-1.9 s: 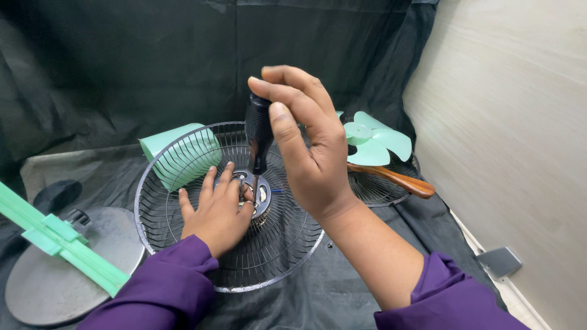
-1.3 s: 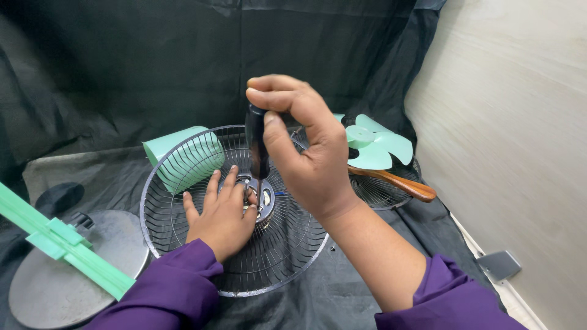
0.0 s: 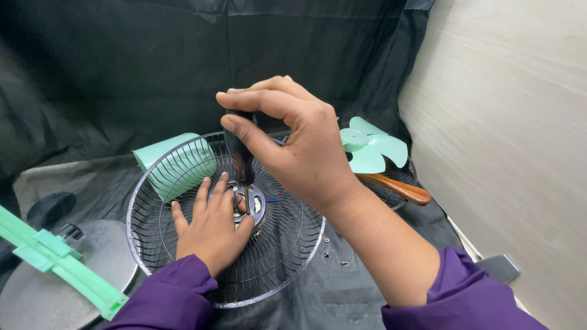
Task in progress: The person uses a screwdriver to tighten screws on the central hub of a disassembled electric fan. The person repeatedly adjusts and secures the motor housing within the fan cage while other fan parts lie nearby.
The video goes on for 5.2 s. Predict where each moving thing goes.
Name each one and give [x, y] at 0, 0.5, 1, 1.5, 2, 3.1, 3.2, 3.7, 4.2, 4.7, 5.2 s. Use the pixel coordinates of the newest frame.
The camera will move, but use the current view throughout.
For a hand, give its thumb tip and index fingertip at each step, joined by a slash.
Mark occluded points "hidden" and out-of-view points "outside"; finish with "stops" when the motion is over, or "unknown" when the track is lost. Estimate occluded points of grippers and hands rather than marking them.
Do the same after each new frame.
black-handled screwdriver: [242, 161] [248, 161] [255, 166] [256, 171] [257, 167] [259, 162] [257, 160] [258, 163] [258, 162] [261, 165] [254, 165]
right hand: [224, 122]/[222, 98] [242, 134]/[229, 92] [248, 132]/[240, 98] [263, 138]/[247, 109] [246, 119]/[244, 107] [253, 131]/[256, 103] [268, 133]/[254, 102] [239, 143]/[245, 111] [247, 140]/[245, 105] [257, 133]/[252, 99] [258, 130]/[246, 100]

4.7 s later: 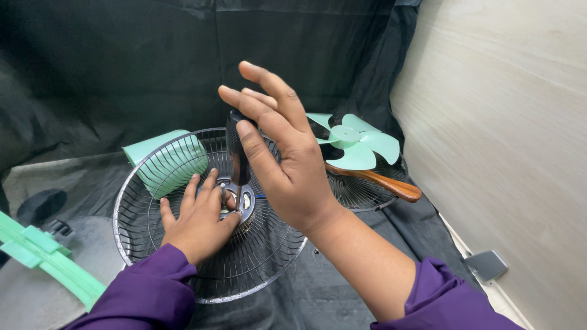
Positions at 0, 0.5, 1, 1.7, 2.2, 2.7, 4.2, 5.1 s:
black-handled screwdriver: [238, 158] [233, 160] [247, 164] [239, 168] [237, 161] [240, 160] [308, 157] [318, 167]
left hand: [236, 219]/[226, 206] [236, 219]/[227, 205] [236, 219]/[227, 199] [235, 219]/[225, 205] [236, 217]/[226, 202] [236, 218]/[225, 199] [237, 211]/[233, 209] [235, 202]/[229, 206]
right hand: [234, 126]/[228, 91] [236, 123]/[223, 92] [231, 117]/[236, 95] [231, 133]/[228, 109] [245, 123]/[231, 100] [251, 127]/[239, 95] [307, 150]/[361, 111] [298, 173]/[299, 151]

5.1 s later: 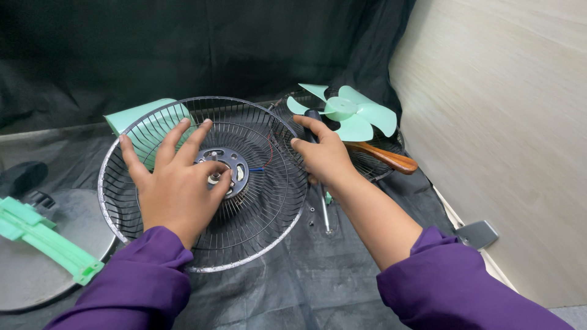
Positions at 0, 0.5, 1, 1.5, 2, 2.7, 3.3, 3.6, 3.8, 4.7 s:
black-handled screwdriver: [315, 138] [312, 148] [312, 148] [312, 148] [312, 148] [312, 148] [312, 148] [312, 148] [312, 148] [288, 106]
left hand: [227, 173]/[221, 177] [227, 174]/[220, 178] [233, 176]/[226, 177] [226, 185]/[221, 182] [227, 180]/[224, 177] [230, 188]/[229, 182] [221, 185]/[224, 177] [221, 182]/[224, 176] [228, 181]/[225, 180] [230, 192]/[238, 180]
right hand: [293, 145]/[295, 122] [297, 177]/[294, 131] [297, 174]/[294, 129] [297, 170]/[295, 126] [298, 166]/[295, 124] [298, 167]/[295, 125] [294, 165]/[290, 124] [294, 164]/[289, 123] [293, 164]/[289, 124] [281, 102]/[315, 31]

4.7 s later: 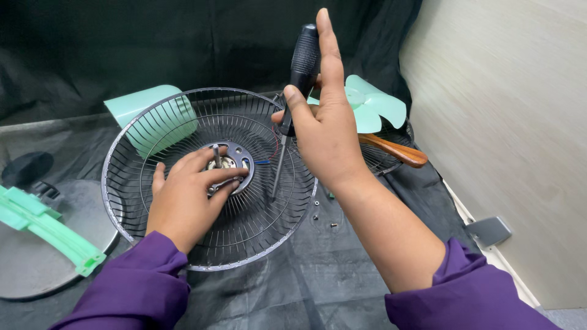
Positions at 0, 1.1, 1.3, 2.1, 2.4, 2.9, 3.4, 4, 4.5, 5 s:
black-handled screwdriver: [295, 96] [277, 91] [273, 90] [249, 91] [250, 86] [238, 92] [225, 93] [220, 103] [212, 103] [208, 103]
left hand: [235, 186]/[243, 174] [235, 180]/[230, 176] [237, 182]/[232, 178] [241, 184]/[234, 172] [238, 186]/[236, 174] [238, 187]/[233, 176] [239, 187]/[230, 181] [239, 187]/[229, 181] [240, 187]/[232, 181] [237, 183]/[227, 171]
right hand: [288, 92]/[326, 14] [264, 96]/[313, 48] [257, 98]/[305, 35] [236, 100]/[274, 29] [241, 93]/[275, 20] [225, 101]/[258, 22] [235, 75]/[228, 12] [206, 48]/[205, 10] [181, 35]/[179, 3] [186, 50]/[190, 12]

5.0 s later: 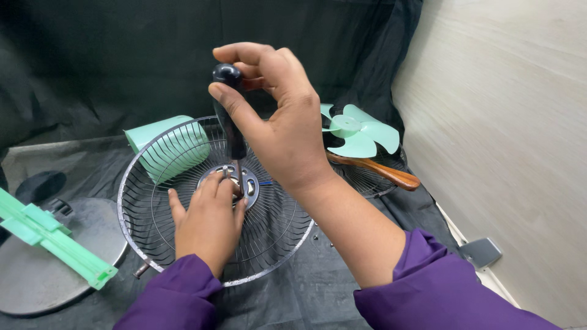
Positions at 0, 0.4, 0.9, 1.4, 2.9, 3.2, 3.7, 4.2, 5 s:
black-handled screwdriver: [233, 131] [239, 131] [245, 139] [243, 138] [238, 144] [245, 132] [246, 140] [241, 139] [242, 137]
left hand: [244, 203]/[234, 192] [249, 212]/[224, 197] [249, 208]/[219, 168] [250, 204]/[221, 171] [244, 201]/[223, 174] [243, 203]/[225, 178] [239, 203]/[228, 185] stops
right hand: [214, 87]/[219, 57] [233, 86]/[228, 63] [238, 96]/[236, 77] [240, 97]/[234, 74] [234, 116]/[225, 84] [222, 119]/[243, 92] [232, 110]/[250, 84] [209, 105]/[249, 84] [226, 85]/[250, 76]

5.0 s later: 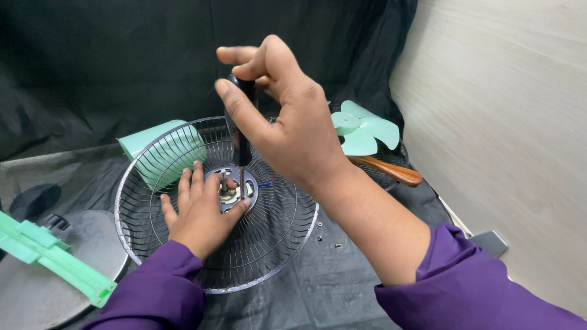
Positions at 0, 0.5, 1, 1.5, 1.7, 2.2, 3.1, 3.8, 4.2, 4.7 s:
black-handled screwdriver: [240, 139] [236, 137] [238, 136] [246, 140] [244, 135] [240, 134] [231, 144] [241, 139] [259, 130] [228, 141]
left hand: [248, 204]/[228, 190] [248, 205]/[228, 190] [250, 202]/[228, 189] [251, 203]/[228, 185] [250, 201]/[227, 188] [252, 201]/[225, 184] [250, 206]/[223, 182] [245, 208]/[230, 192] [242, 206]/[228, 189] [259, 215]/[219, 181]
right hand: [222, 88]/[246, 77] [214, 103]/[242, 74] [242, 86]/[242, 72] [206, 101]/[252, 82] [246, 83]/[250, 83] [213, 91]/[227, 80] [223, 121]/[221, 88] [237, 106]/[232, 78] [243, 102]/[269, 71] [218, 121]/[207, 93]

